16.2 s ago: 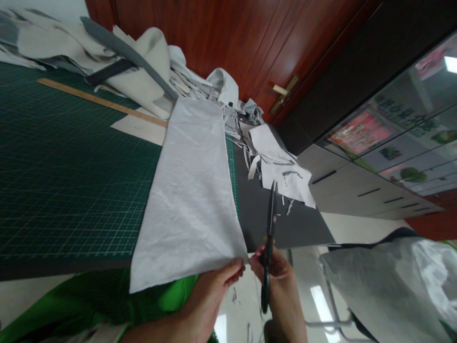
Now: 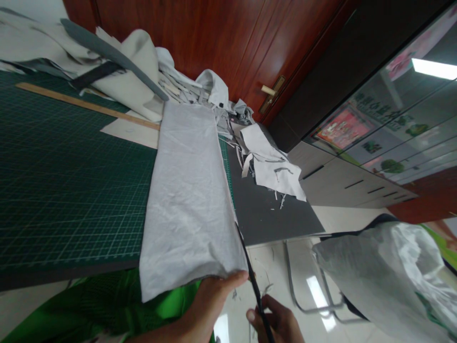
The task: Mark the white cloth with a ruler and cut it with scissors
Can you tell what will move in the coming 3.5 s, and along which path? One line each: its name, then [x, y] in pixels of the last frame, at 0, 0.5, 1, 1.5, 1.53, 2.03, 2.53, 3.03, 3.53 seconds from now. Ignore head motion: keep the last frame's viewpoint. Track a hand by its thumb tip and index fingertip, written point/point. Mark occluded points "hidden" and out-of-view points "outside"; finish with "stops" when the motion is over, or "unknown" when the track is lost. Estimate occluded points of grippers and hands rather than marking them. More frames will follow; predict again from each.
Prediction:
left hand: [247, 269]/[249, 280] [246, 269]/[252, 283] [247, 270]/[252, 284] [248, 269]/[252, 284] [248, 269]/[252, 285] [249, 268]/[251, 284] [247, 270]/[247, 286] [248, 272]/[250, 288] [251, 271]/[247, 296]

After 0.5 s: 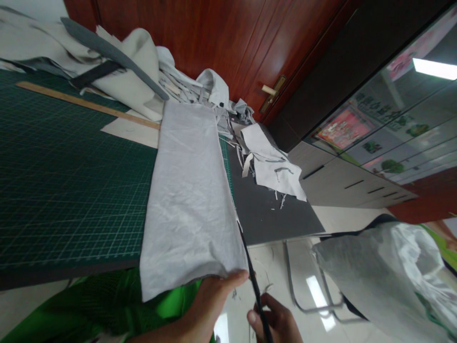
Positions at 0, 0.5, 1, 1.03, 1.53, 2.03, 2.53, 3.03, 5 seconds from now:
left hand: [246, 269]/[252, 283] [248, 270]/[252, 284] [248, 269]/[252, 284] [248, 269]/[252, 285] [250, 268]/[251, 284] [247, 270]/[248, 286] [249, 273]/[250, 288] [251, 271]/[247, 296] [249, 273]/[250, 287]

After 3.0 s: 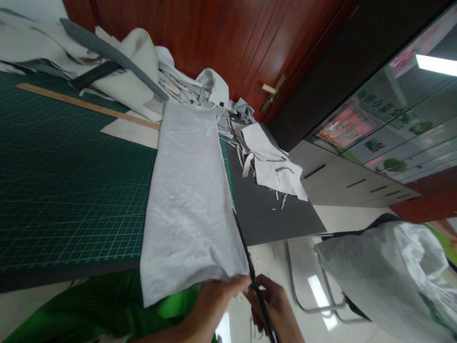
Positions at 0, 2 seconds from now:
left hand: [251, 273]/[248, 298] [250, 275]/[251, 288]
right hand: [239, 284]/[250, 297] [241, 283]/[250, 285]

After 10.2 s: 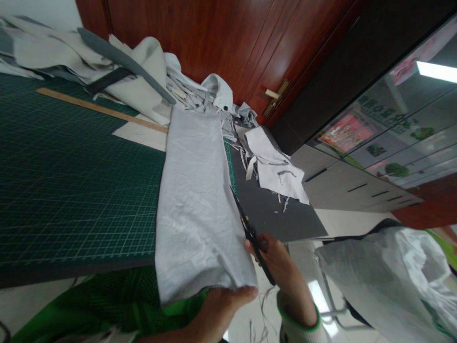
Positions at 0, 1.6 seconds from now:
right hand: [244, 240]/[253, 248] [242, 232]/[251, 236]

